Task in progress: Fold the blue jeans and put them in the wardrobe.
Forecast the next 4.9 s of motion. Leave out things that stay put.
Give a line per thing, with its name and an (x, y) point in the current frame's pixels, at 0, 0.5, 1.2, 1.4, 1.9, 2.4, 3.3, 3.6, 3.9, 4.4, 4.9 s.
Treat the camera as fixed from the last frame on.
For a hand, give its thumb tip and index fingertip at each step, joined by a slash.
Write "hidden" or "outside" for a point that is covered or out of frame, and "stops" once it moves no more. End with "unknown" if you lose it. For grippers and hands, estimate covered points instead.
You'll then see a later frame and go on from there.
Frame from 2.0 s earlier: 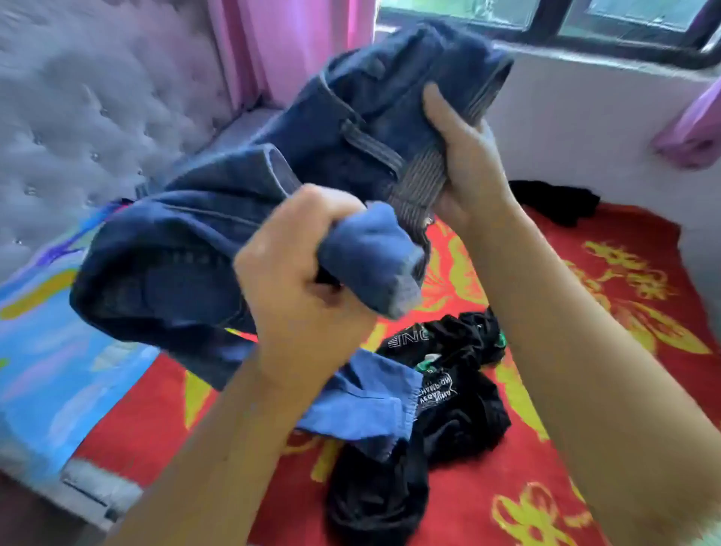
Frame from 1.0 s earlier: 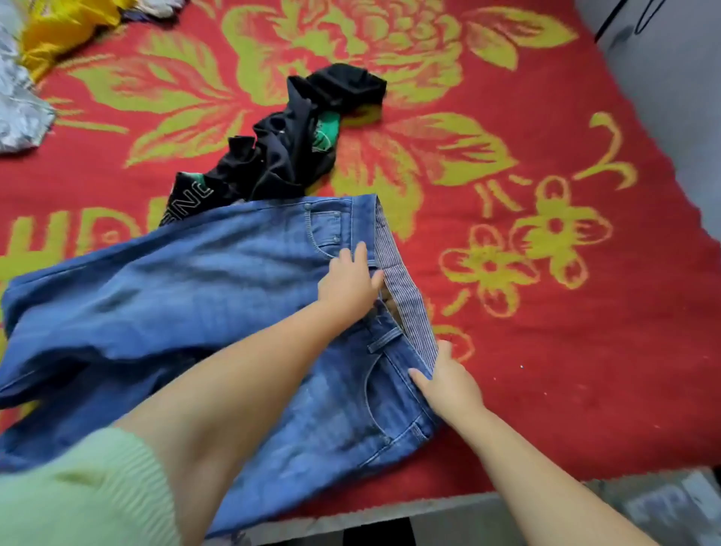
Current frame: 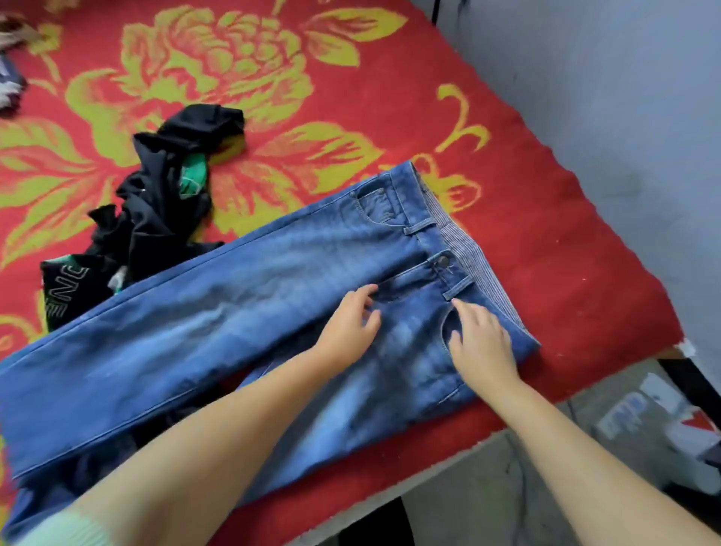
blue jeans: (265, 332) (260, 366) (72, 398) (21, 406) (119, 368) (115, 398) (52, 443) (101, 419) (121, 408) (119, 407) (22, 486)
left hand: (375, 311)/(374, 288) (40, 402)/(34, 369) outside outside outside outside outside outside outside outside outside
right hand: (454, 331)/(458, 296) (221, 347)/(212, 338) (35, 356)/(50, 351) (29, 340)/(36, 345) (56, 411)/(54, 415) (176, 512)/(190, 510) (156, 541)/(169, 517) (143, 448)/(144, 453) (166, 418)/(177, 418) (122, 319)/(117, 294) (110, 390)/(90, 383)

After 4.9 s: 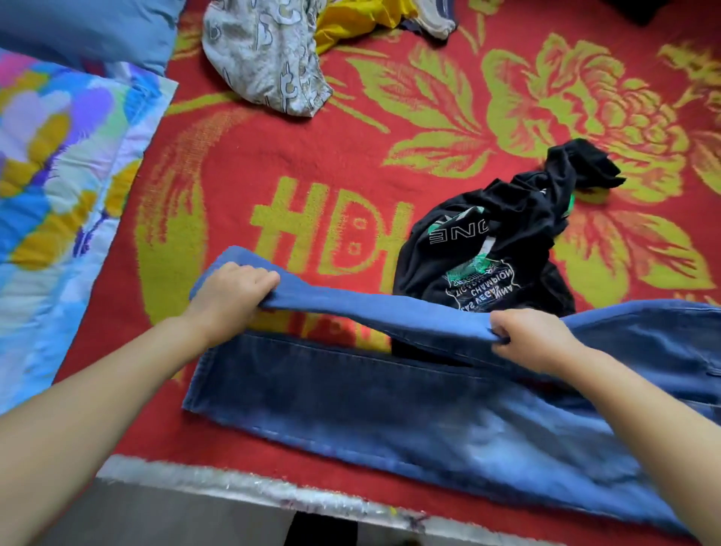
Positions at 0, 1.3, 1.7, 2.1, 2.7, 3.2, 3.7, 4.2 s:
blue jeans: (479, 388) (531, 410) (559, 445) (545, 436) (555, 445) (504, 437) (478, 429) (469, 424)
left hand: (251, 299)/(264, 293) (610, 397)/(608, 385) (591, 510)/(615, 483) (567, 523)/(577, 475) (458, 505)/(458, 470) (397, 531)/(410, 514) (247, 381)/(215, 377) (229, 360)/(230, 384)
right hand: (493, 342)/(509, 335) outside outside outside (638, 497)/(638, 481) (554, 513)/(555, 515) (353, 453)/(345, 409) (340, 456)/(337, 419)

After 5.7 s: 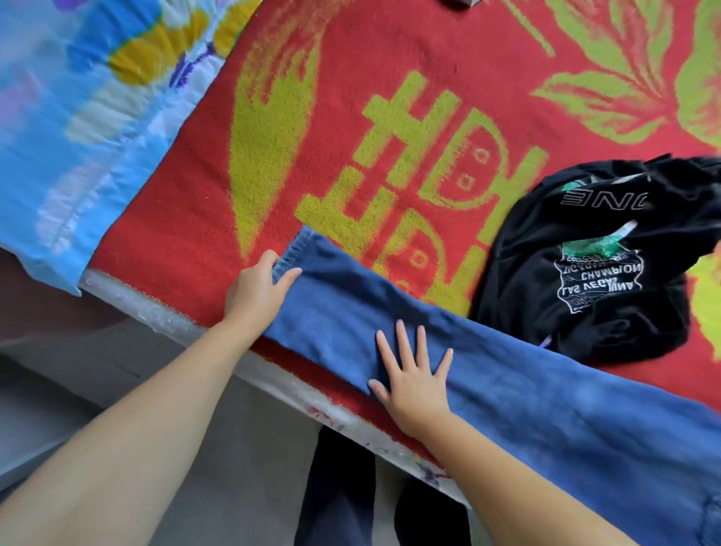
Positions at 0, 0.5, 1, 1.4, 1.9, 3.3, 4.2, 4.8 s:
blue jeans: (530, 405) (645, 468) (642, 473) (628, 471) outside outside outside outside
left hand: (295, 270)/(275, 277) (456, 376)/(470, 308) (470, 381)/(471, 337) (448, 363)/(440, 312) (646, 450)/(652, 423) outside outside outside
right hand: (369, 381)/(378, 330) (454, 330)/(428, 326) (523, 405)/(552, 367) (495, 423)/(514, 375) (625, 429)/(602, 405) outside outside outside

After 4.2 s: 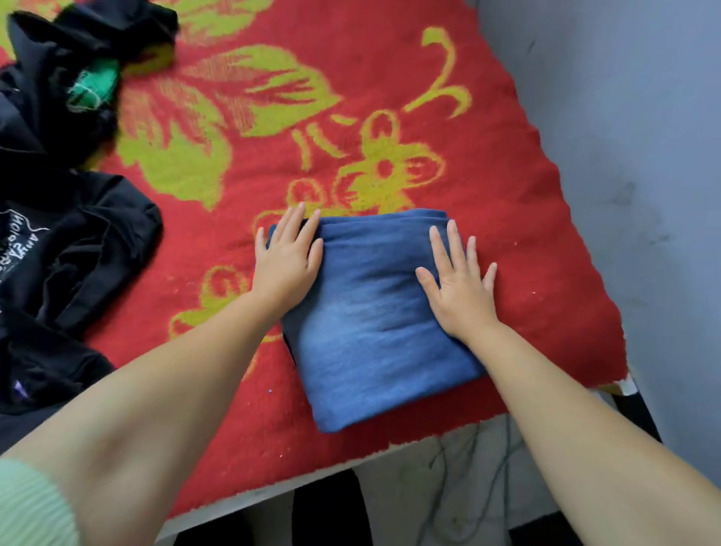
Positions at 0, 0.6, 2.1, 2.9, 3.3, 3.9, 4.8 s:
blue jeans: (377, 315) (288, 282) (291, 301) (257, 285) outside hidden hidden
left hand: (317, 237)/(313, 206) (339, 390)/(323, 381) (237, 233)/(219, 199) (217, 357)/(235, 303) outside unknown
right hand: (418, 270)/(433, 228) (329, 180)/(340, 177) (355, 251)/(375, 214) (310, 332)/(281, 288) outside unknown

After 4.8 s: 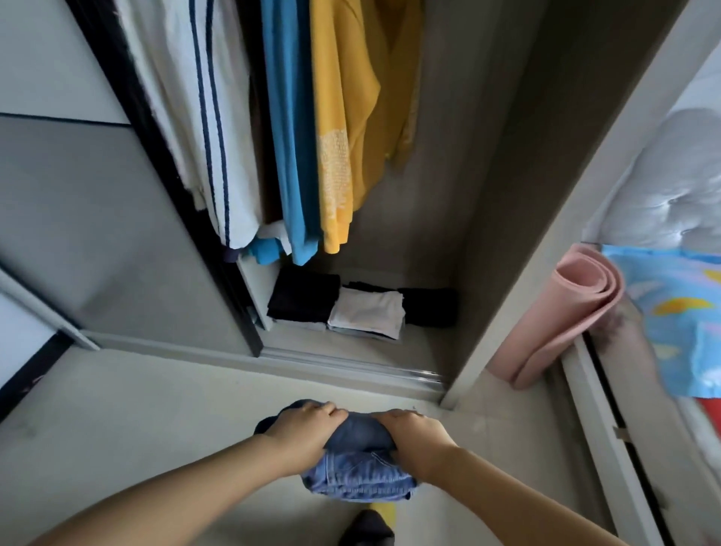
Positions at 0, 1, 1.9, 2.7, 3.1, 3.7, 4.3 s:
blue jeans: (355, 453) (400, 374) (429, 323) (425, 328) (423, 329) (418, 316) (410, 251)
left hand: (314, 438)/(339, 409) (390, 354)/(397, 354) (410, 348)/(422, 330) (429, 312)/(429, 295) (431, 313)/(430, 296) (429, 305)/(434, 297) (444, 280)/(447, 281)
right hand: (388, 441)/(368, 413) (421, 367)/(418, 363) (436, 360)/(436, 345) (433, 306)/(440, 294) (433, 305)/(440, 297) (430, 307)/(440, 300) (468, 318)/(483, 321)

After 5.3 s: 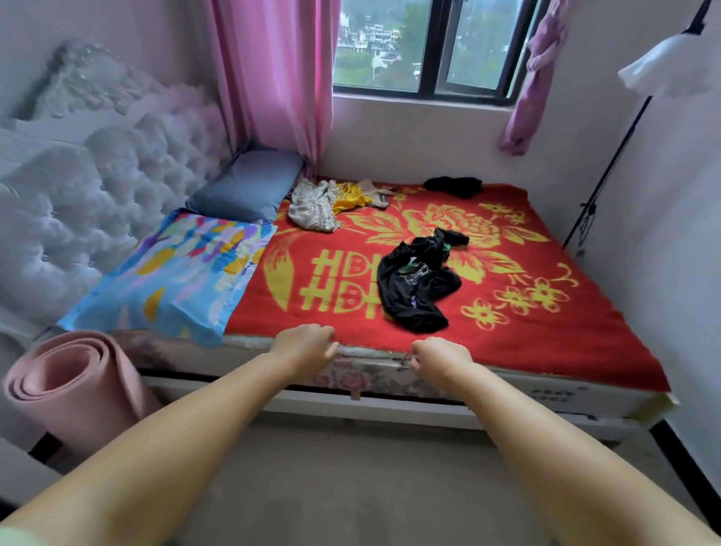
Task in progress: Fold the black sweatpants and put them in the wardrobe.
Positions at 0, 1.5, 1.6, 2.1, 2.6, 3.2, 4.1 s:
black printed sweatshirt: (417, 276) (417, 276) (417, 276) (413, 275) (425, 298) (422, 297) (422, 311)
left hand: (337, 339)/(330, 336) (420, 321)/(421, 306) (412, 322)/(420, 310) (383, 271)/(381, 273) (398, 277)/(398, 279) (373, 262)/(371, 264) (396, 277)/(394, 276)
right hand: (413, 353)/(417, 356) (448, 288)/(440, 285) (442, 286)/(432, 276) (433, 298)/(434, 303) (436, 281)/(435, 285) (436, 269)/(431, 270) (448, 274)/(448, 275)

